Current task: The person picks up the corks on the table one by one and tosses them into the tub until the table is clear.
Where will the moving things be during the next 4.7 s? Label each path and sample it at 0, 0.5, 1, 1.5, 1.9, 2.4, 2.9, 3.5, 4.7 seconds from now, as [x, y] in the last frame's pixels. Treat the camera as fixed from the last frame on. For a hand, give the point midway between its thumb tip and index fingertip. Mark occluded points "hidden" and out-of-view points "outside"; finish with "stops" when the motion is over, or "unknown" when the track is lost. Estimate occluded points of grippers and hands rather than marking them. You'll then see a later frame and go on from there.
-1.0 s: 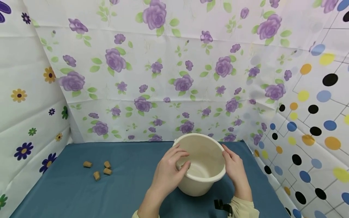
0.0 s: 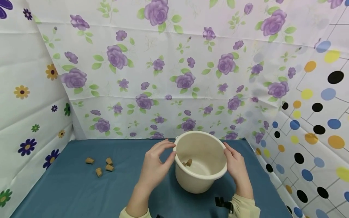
left hand: [174, 148] [166, 146] [155, 145] [146, 146] [136, 148] [123, 150] [114, 151] [102, 158] [87, 165]

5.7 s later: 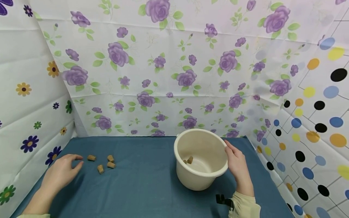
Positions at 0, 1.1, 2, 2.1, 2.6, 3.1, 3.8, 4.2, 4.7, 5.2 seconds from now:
brown cork: [92, 158] [92, 158] [92, 158] [93, 158] [93, 157] [93, 158] [87, 157] [88, 154] [89, 152] [95, 149]
left hand: [84, 160] [88, 156] [93, 156] [93, 157] [92, 157] [91, 158] [86, 159] [87, 156] [89, 154] [96, 150]

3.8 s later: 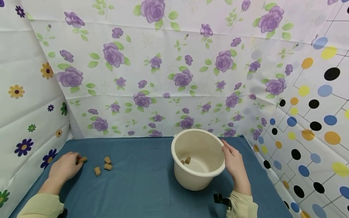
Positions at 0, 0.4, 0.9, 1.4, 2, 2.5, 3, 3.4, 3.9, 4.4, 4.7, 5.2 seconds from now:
brown cork: [83, 159] [84, 157] [85, 154] [92, 151] [111, 147] [129, 141] [142, 139] [161, 139] [179, 144] stops
left hand: [83, 161] [84, 158] [85, 156] [93, 152] [111, 147] [129, 142] [142, 139] [161, 139] [179, 143] [181, 144] stops

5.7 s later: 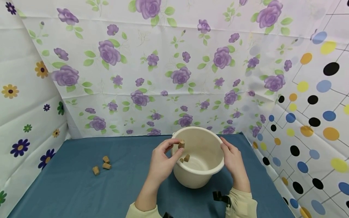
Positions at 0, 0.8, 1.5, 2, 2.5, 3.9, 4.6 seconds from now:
brown cork: [182, 145] [185, 147] [189, 149] [190, 151] [204, 169] stops
left hand: [181, 144] [184, 146] [187, 148] [189, 150] [189, 151] [187, 149] [179, 146]

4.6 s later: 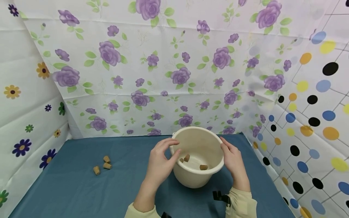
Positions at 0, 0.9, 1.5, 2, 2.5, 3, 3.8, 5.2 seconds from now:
left hand: [179, 145] [133, 150] [106, 153] [105, 154] [102, 157] [98, 161] [98, 169] [96, 169]

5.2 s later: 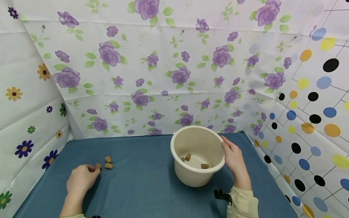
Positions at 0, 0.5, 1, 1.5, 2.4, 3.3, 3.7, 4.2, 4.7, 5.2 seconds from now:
brown cork: [98, 167] [103, 161] [108, 158] [109, 157] [113, 156] [121, 152] [128, 149] [145, 145] [157, 144] [166, 143]
left hand: [98, 169] [103, 162] [107, 160] [109, 159] [113, 158] [122, 154] [127, 150] [143, 147] [156, 145] [164, 144]

